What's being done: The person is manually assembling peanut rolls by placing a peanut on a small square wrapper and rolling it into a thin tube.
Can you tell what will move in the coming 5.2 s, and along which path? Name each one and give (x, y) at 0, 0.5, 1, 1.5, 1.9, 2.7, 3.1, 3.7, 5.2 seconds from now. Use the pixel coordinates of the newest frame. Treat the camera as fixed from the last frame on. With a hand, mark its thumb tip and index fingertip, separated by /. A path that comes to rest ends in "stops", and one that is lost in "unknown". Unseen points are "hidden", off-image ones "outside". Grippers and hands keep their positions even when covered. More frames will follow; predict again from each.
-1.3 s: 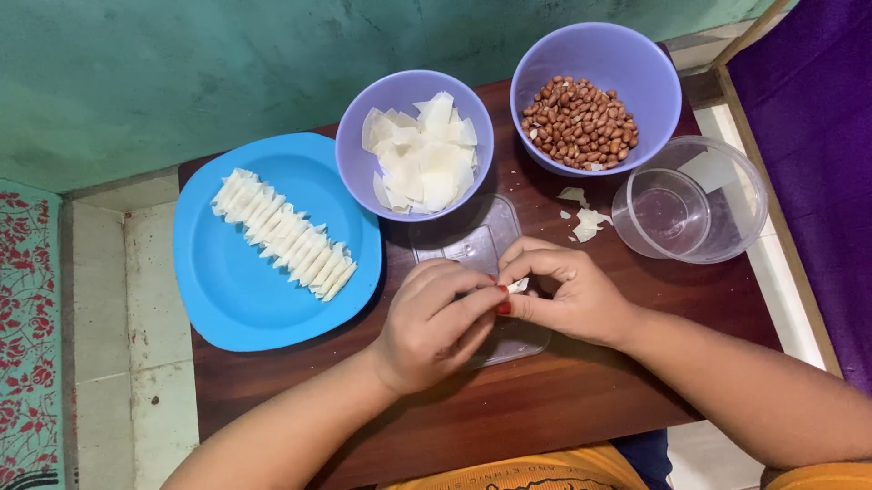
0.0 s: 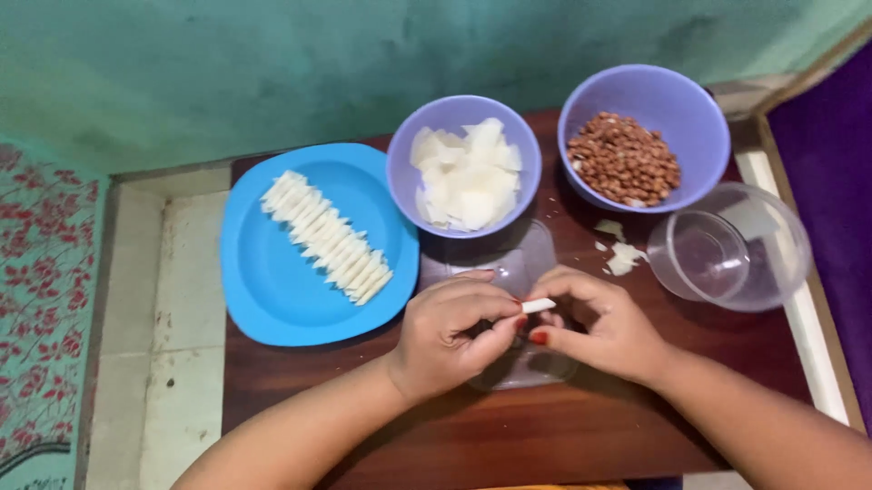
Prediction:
small white rolled wrapper: (537, 305) (273, 163) (285, 178) (286, 181) (285, 181) hidden hidden hidden (289, 179)
left hand: (525, 317)/(525, 311) (257, 172)/(260, 176) (269, 182)/(274, 184) (268, 188)/(278, 189) (263, 184)/(275, 188) (350, 188)/(287, 165) (354, 188)/(287, 163) (372, 194)/(310, 158) (245, 221)/(228, 176)
right hand: (532, 334)/(527, 305) (540, 325)/(532, 314) (538, 324)/(533, 319) (531, 329)/(526, 323) (531, 333)/(527, 325) (529, 336)/(524, 328) stops

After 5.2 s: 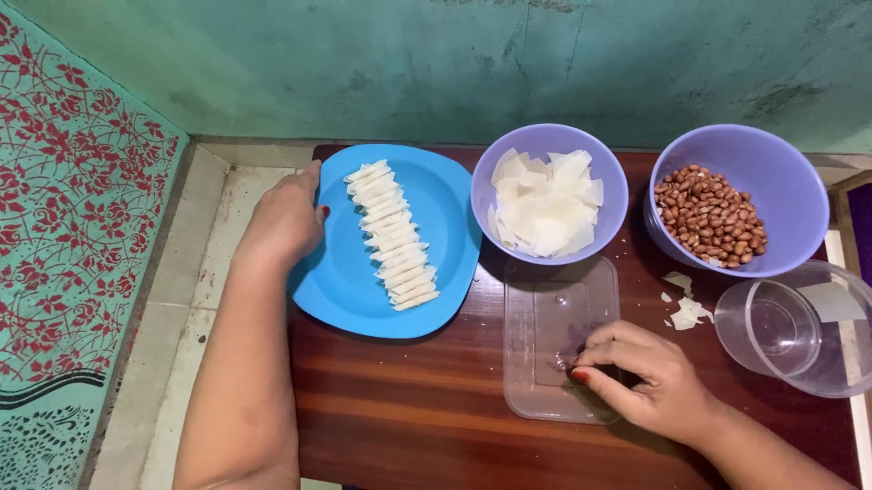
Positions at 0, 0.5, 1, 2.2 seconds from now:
left hand: (321, 205)/(313, 159) (316, 184)/(302, 145) (260, 216)/(307, 185) (293, 211)/(334, 179)
right hand: (580, 372)/(577, 368) (599, 357)/(576, 336) (445, 243)/(413, 205) (403, 179)/(370, 166)

